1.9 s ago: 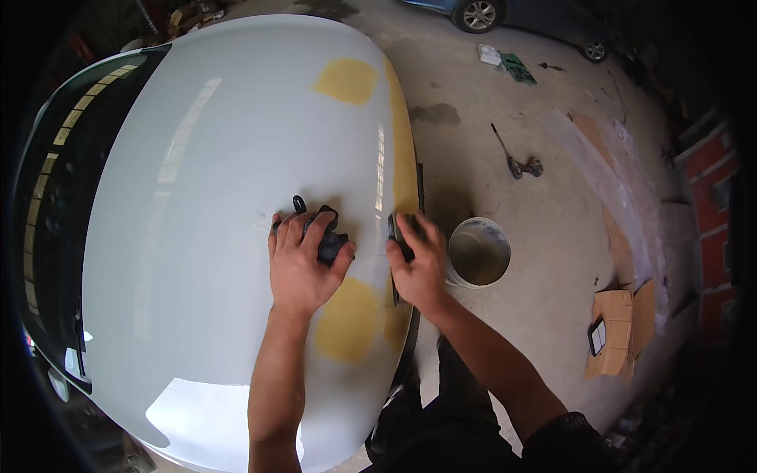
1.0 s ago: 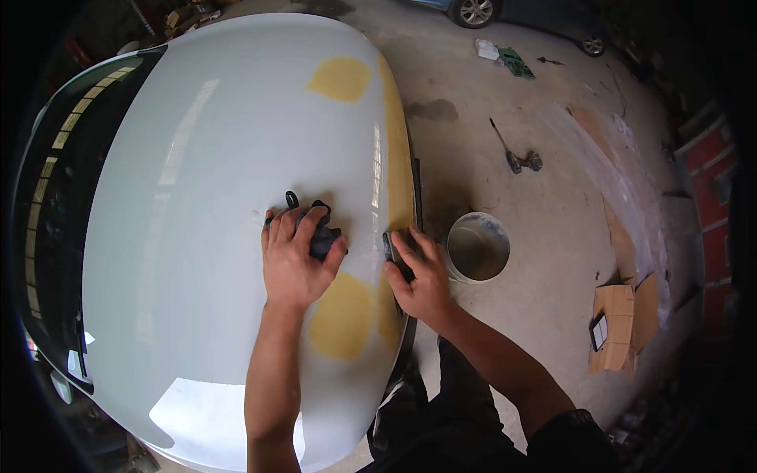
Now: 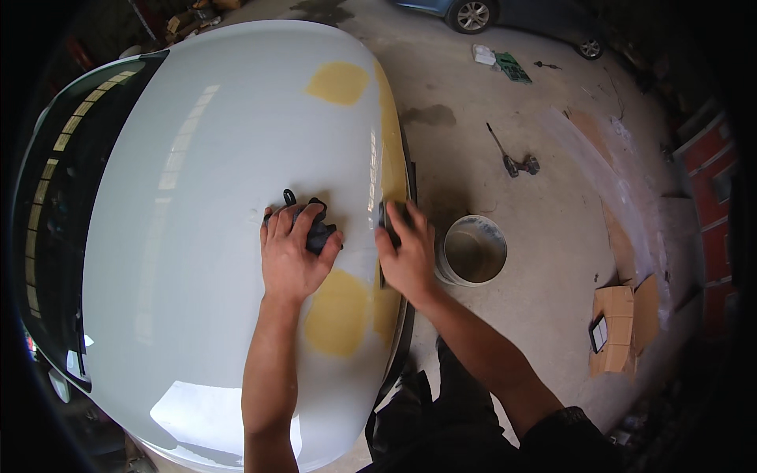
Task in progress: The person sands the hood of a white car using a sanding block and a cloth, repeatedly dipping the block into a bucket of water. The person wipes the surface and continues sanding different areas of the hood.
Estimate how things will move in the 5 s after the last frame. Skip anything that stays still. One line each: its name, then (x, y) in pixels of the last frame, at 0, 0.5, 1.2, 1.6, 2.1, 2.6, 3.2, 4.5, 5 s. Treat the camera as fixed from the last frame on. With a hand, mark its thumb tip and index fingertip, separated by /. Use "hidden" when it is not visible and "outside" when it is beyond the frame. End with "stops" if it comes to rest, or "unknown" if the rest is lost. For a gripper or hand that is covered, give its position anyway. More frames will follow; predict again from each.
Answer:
black sanding block: (393, 236) (385, 198) (386, 243) (383, 260) (385, 198) (395, 175) (385, 206) (381, 288) (380, 291)
dark grey cloth: (309, 228) (307, 230) (308, 233) (308, 231) (307, 234) (312, 247) (312, 246) (323, 244) (323, 244)
left hand: (336, 235)/(318, 209) (330, 236)/(316, 217) (328, 239)/(316, 222) (327, 236)/(316, 220) (324, 237)/(316, 224) (324, 244)/(316, 237) (324, 242)/(315, 236) (332, 236)/(326, 235) (332, 236)/(325, 236)
right hand: (378, 232)/(388, 203) (374, 192)/(383, 166) (371, 238)/(379, 203) (372, 263)/(380, 234) (375, 192)/(386, 169) (386, 162)/(394, 147) (375, 202)/(387, 177) (370, 294)/(375, 265) (366, 295)/(366, 266)

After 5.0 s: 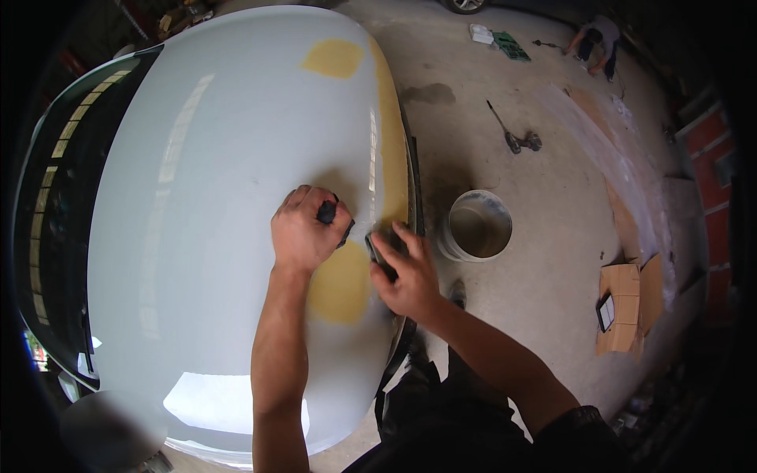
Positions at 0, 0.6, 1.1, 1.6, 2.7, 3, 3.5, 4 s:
black sanding block: (387, 260) (387, 196) (394, 206) (394, 269) (389, 195) (400, 284) (398, 302) (398, 315)
dark grey cloth: (328, 214) (325, 213) (324, 214) (324, 212) (298, 246) (316, 248) (333, 265) (326, 256)
left hand: (337, 205)/(329, 206) (332, 206)/(326, 206) (334, 205)/(326, 203) (334, 205)/(327, 206) (326, 245)/(318, 224) (341, 269)/(329, 243) (335, 266)/(334, 257) (330, 255)/(327, 243)
right hand: (373, 265)/(372, 234) (379, 192)/(385, 167) (382, 209)/(385, 181) (381, 285)/(381, 262) (377, 207)/(378, 183) (384, 283)/(385, 259) (381, 299)/(384, 275) (382, 305)/(385, 281)

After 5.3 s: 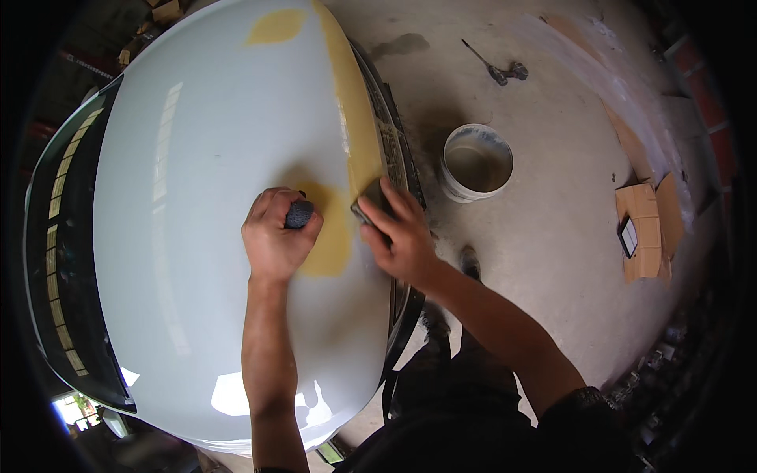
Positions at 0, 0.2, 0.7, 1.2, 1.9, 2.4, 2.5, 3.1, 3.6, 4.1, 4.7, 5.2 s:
black sanding block: (377, 209) (367, 141) (380, 199) (384, 229) (370, 130) (373, 149) (366, 125) (364, 163) (368, 153) (364, 163) (382, 211) (385, 216)
dark grey cloth: (298, 213) (297, 212) (299, 211) (309, 209) (314, 202) (317, 200) (316, 200) (313, 206) (308, 200) (307, 202) (305, 202) (305, 213)
left hand: (307, 211)/(298, 200) (307, 209)/(298, 199) (309, 209)/(299, 198) (317, 205)/(305, 199) (319, 197)/(307, 192) (324, 198)/(310, 191) (324, 198)/(310, 191) (317, 204)/(303, 205) (315, 199)/(299, 197) (315, 198)/(300, 195) (312, 200)/(300, 195) (310, 207)/(311, 198)
right hand: (359, 207)/(354, 176) (358, 172)/(355, 143) (368, 207)/(366, 178) (367, 221)/(361, 192) (360, 145)/(362, 118) (365, 152)/(372, 124) (356, 120)/(365, 96) (349, 153)/(352, 120) (356, 147)/(358, 115) (357, 163)/(355, 132) (366, 199)/(366, 163) (368, 199)/(372, 164)

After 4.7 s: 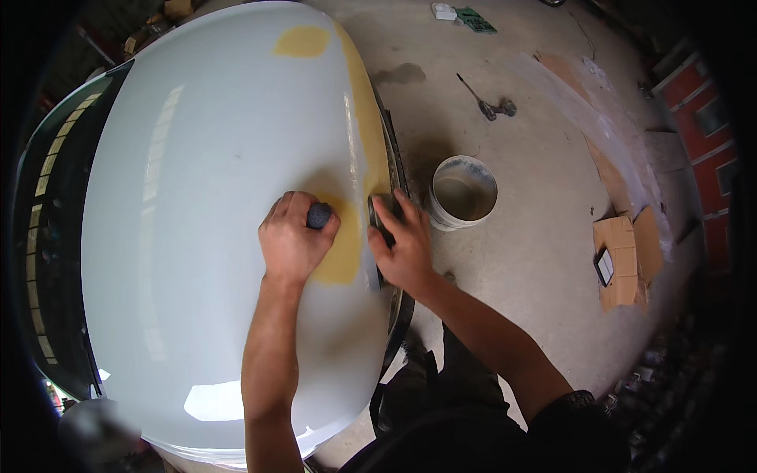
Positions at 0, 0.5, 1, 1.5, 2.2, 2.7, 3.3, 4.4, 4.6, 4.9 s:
black sanding block: (384, 229) (387, 234) (392, 237) (394, 241) (379, 173) (378, 181) (376, 251) (381, 189) (360, 119) (376, 155)
dark grey cloth: (317, 214) (316, 224) (316, 220) (316, 220) (314, 222) (315, 221) (318, 218) (327, 135) (281, 151) (277, 152)
left hand: (324, 214)/(314, 207) (322, 220)/(325, 211) (320, 218)/(322, 214) (321, 218)/(323, 213) (320, 220)/(322, 213) (320, 221)/(322, 213) (323, 214)/(321, 203) (324, 140)/(317, 133) (296, 146)/(283, 133) (291, 153)/(275, 135)
right hand: (370, 218)/(373, 185) (372, 217)/(379, 186) (374, 214)/(379, 184) (378, 219)/(381, 194) (372, 173)/(378, 148) (370, 185)/(377, 158) (365, 240)/(368, 210) (363, 172)/(361, 140) (349, 117)/(353, 95) (359, 150)/(370, 120)

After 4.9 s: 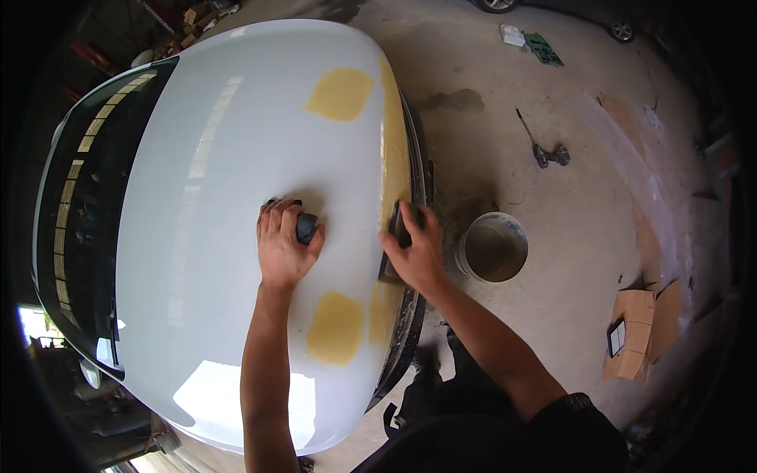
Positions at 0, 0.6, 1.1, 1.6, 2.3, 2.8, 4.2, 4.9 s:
black sanding block: (400, 236) (391, 257) (389, 264) (398, 220) (393, 248) (390, 258) (388, 134) (400, 211)
dark grey cloth: (302, 226) (304, 224) (307, 223) (305, 221) (306, 223) (314, 222) (267, 234) (264, 236)
left hand: (316, 227)/(301, 209) (319, 224)/(304, 208) (319, 222)/(305, 208) (319, 222)/(304, 206) (321, 223)/(306, 208) (326, 224)/(320, 208) (276, 228)/(269, 221) (273, 230)/(267, 223)
right hand: (384, 228)/(401, 197) (376, 244)/(380, 209) (380, 253)/(380, 220) (387, 212)/(397, 184) (385, 248)/(385, 218) (377, 251)/(381, 218) (379, 136)/(386, 115) (385, 203)/(392, 169)

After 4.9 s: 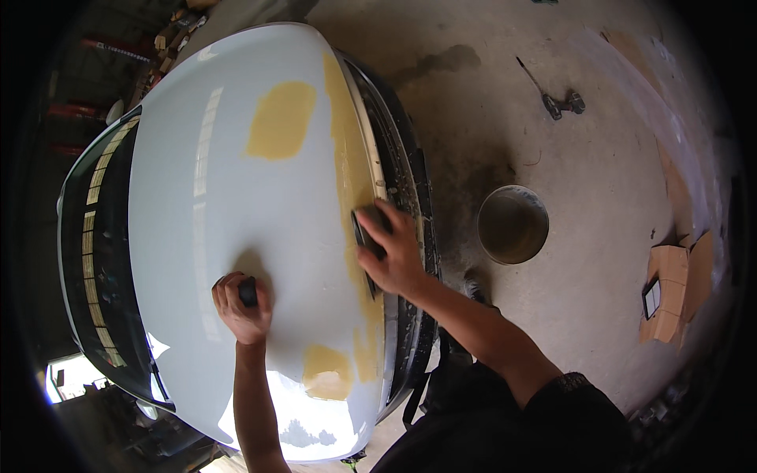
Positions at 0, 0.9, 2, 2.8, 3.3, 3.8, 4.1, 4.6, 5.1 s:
black sanding block: (370, 245) (358, 175) (396, 121) (391, 129) (377, 125) (357, 132) (377, 244) (360, 177) (352, 177)
dark grey cloth: (246, 291) (249, 292) (276, 256) (274, 253) (273, 266) (262, 282) stops
left hand: (253, 282)/(245, 278) (256, 283)/(247, 279) (290, 252)/(274, 254) (287, 249)/(270, 250) (280, 263)/(265, 259) (266, 273)/(255, 269) stops
right hand: (354, 237)/(351, 199) (347, 173)/(349, 141) (382, 101)/(382, 85) (366, 110)/(366, 87) (360, 113)/(359, 88) (345, 129)/(348, 103) (363, 232)/(357, 199) (348, 173)/(350, 142) (341, 172)/(343, 141)

